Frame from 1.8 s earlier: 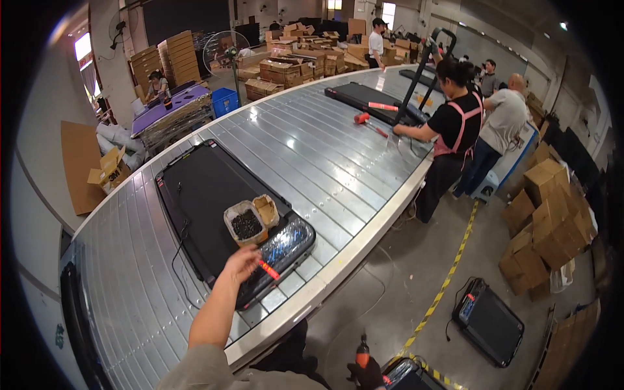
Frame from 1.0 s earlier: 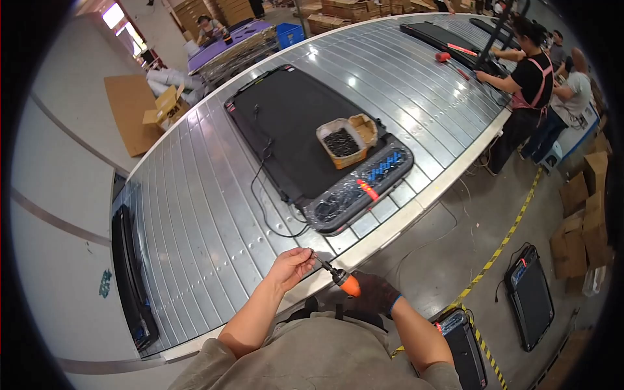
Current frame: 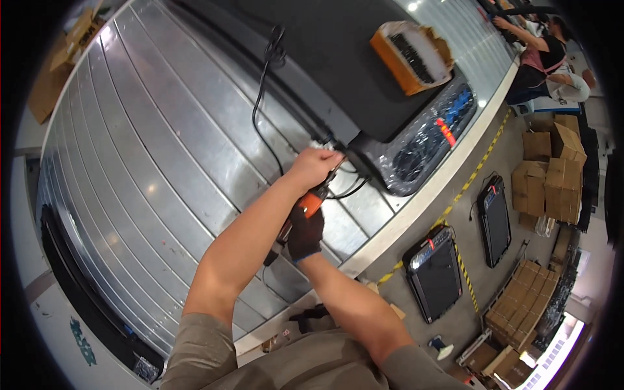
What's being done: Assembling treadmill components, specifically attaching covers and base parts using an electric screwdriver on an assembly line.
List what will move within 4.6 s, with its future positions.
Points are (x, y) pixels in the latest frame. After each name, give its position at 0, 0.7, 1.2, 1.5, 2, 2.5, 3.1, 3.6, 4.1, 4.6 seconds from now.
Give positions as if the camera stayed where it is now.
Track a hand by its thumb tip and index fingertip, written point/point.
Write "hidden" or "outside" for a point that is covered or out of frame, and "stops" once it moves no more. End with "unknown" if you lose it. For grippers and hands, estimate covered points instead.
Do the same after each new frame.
orange electric screwdriver: (308, 206) (327, 231) (311, 230) (299, 254) (367, 263) (363, 234) (324, 219) (316, 231) (296, 231) (269, 224)
small black screw: hidden hidden hidden hidden hidden hidden (302, 187) (291, 201) (274, 201) (248, 189)
left hand: (342, 158)/(340, 161) (479, 190)/(481, 155) (448, 194)/(449, 151) (367, 133)/(370, 126) (347, 113)/(347, 111) (318, 104)/(321, 103) (296, 182)/(301, 185) (285, 198)/(290, 199) (268, 197)/(274, 197) (244, 191)/(248, 189)
right hand: (296, 204)/(298, 196) (307, 276)/(311, 255) (290, 327)/(289, 317) (281, 256)/(291, 248) (352, 258)/(359, 261) (347, 235)/(362, 229) (318, 230)/(331, 217) (312, 243)/(323, 227) (291, 245)/(300, 229) (266, 238)/(276, 223)

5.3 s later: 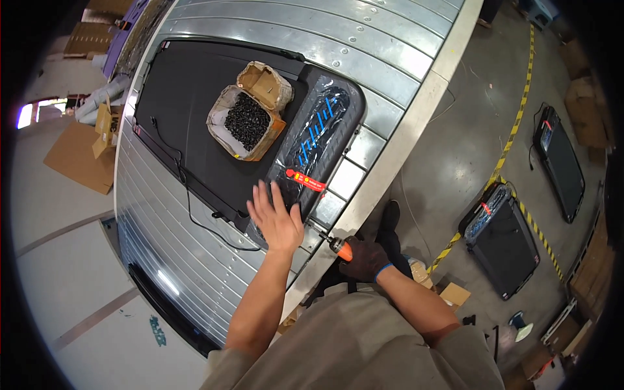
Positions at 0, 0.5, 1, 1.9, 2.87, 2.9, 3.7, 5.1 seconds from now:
orange electric screwdriver: (345, 252) (371, 239) (415, 234) (359, 216) (319, 198) (317, 200) (340, 220) (430, 187)
small black screw: hidden hidden hidden (319, 186) (288, 168) (286, 170) hidden hidden
left hand: (297, 207)/(276, 186) (307, 188)/(290, 171) (308, 127)/(305, 124) (314, 185)/(317, 187) (284, 174)/(287, 166) (282, 177)/(286, 169) (298, 207)/(289, 173) (303, 191)/(307, 188)
right hand: (344, 264)/(349, 246) (368, 253)/(375, 235) (400, 245)/(417, 226) (356, 233)/(364, 213) (318, 216)/(325, 195) (318, 218)/(325, 197) (340, 235)/(344, 215) (425, 206)/(428, 179)

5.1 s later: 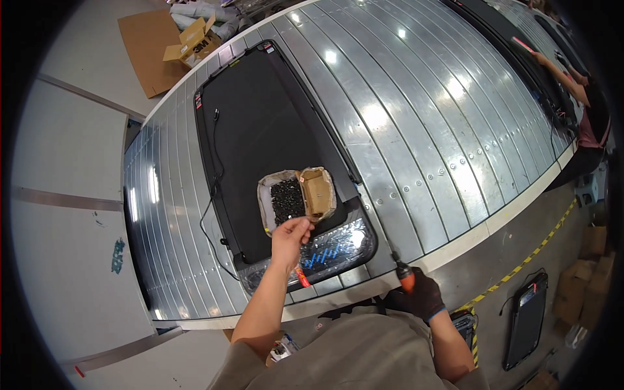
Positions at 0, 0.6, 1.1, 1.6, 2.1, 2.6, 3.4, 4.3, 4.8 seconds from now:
orange electric screwdriver: (407, 281) (379, 279) (352, 274) (355, 288) (370, 294) (376, 256) (509, 215) (508, 66) (500, 98)
cardboard box of black screws: (294, 200) (294, 200) (294, 200) (294, 200) (294, 200) (294, 200) (303, 158) (435, 77) (450, 125)
small black screw: (312, 225) (325, 266) (312, 270) hidden hidden hidden hidden hidden hidden
left hand: (304, 221)/(309, 220) (318, 266)/(326, 267) (309, 274)/(310, 269) (318, 305)/(315, 296) (294, 291)/(294, 281) (261, 254)/(261, 249) (306, 183)/(300, 180) (465, 67)/(437, 82) (473, 126)/(447, 136)
right hand: (393, 293)/(409, 274) (382, 297)/(381, 272) (364, 286)/(356, 267) (369, 293)/(357, 280) (379, 289)/(366, 283) (387, 269)/(378, 249) (505, 230)/(508, 216) (488, 61)/(475, 54) (493, 109)/(484, 98)

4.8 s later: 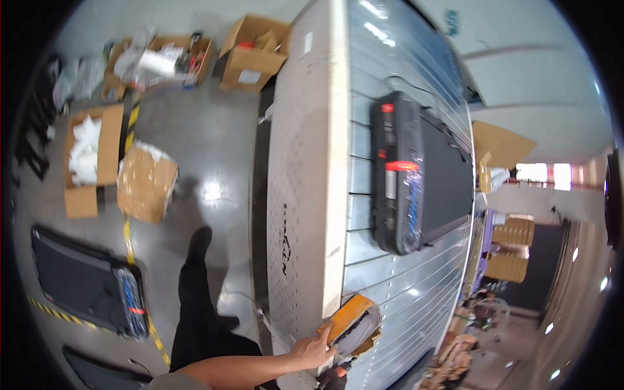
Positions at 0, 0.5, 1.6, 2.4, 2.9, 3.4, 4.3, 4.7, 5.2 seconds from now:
orange electric screwdriver: (340, 371) (257, 330) hidden outside outside outside hidden hidden hidden
cardboard box of black screws: (353, 327) (314, 230) (388, 340) (408, 385) (408, 385) (408, 385) (408, 385) (408, 385) outside
black power cord: hidden outside outside outside outside outside outside (359, 384) outside
left hand: (335, 345)/(327, 319) (264, 195)/(263, 190) (373, 307)/(370, 306) (217, 352)/(223, 358) (209, 354)/(213, 355) (353, 340)/(348, 346) (298, 335)/(300, 339) (316, 289)/(317, 278) (346, 320)/(352, 319)
right hand: (332, 363)/(339, 357) (230, 319)/(240, 313) (181, 341)/(179, 340) (192, 377)/(196, 383) (185, 378)/(186, 383) (246, 369)/(252, 372) (334, 379)/(342, 380) (334, 366)/(340, 362) (332, 382)/(338, 376)

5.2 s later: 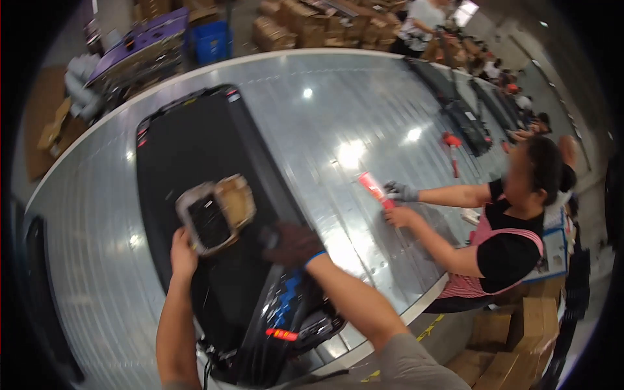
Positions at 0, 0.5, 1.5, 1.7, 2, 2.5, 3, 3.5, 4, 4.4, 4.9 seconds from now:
orange electric screwdriver: hidden hidden (357, 308) (357, 308) (357, 308) (357, 308) (357, 308) (357, 308) (357, 308) (312, 316) (361, 319)
black motor cover with blue stripes: (275, 322) (306, 362) (302, 369) (297, 373) (295, 374) (276, 370) (271, 354) (260, 355) (241, 377) (273, 364) (273, 364)
black power cord: (206, 297) (206, 297) (206, 297) (206, 297) (206, 297) (206, 297) (206, 297) (206, 297) (206, 297) (190, 332) (199, 328)
left hand: (190, 245)/(191, 232) (241, 389)/(224, 387) (247, 387)/(228, 381) (237, 389)/(221, 384) outside (198, 381)/(189, 379) (197, 350)/(193, 360) (177, 339)/(177, 344) (155, 363)/(147, 366) (173, 305)/(161, 286) (236, 265)/(242, 257)
right hand: (267, 253)/(274, 230) (360, 283)/(371, 268) (396, 310)/(407, 277) (390, 322)/(405, 283) (382, 339)/(397, 303) (349, 319)/(367, 290) (312, 302)/(328, 292) (285, 302)/(305, 279) (263, 373)/(272, 370) (311, 329)/(308, 305) (359, 326)/(357, 315)

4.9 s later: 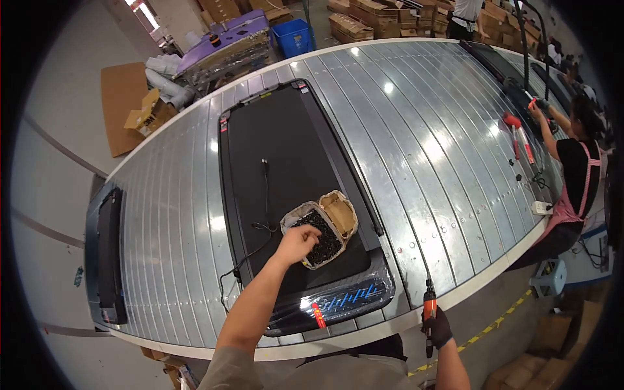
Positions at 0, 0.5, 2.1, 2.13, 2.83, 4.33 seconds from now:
orange electric screwdriver: (429, 312) (405, 344) (308, 321) (306, 315) (292, 311) (300, 350)
small black screw: hidden hidden (314, 271) (317, 266) (355, 293) hidden
left hand: (312, 241)/(319, 235) (325, 227)/(329, 225) (312, 269)/(316, 271) (314, 260)/(318, 263) (352, 292)/(352, 292) (373, 234)/(379, 233)
right hand: (425, 324)/(425, 312) (395, 354)/(404, 341) (312, 322)/(323, 308) (307, 315)/(319, 303) (303, 300)/(311, 299) (304, 340)/(324, 339)

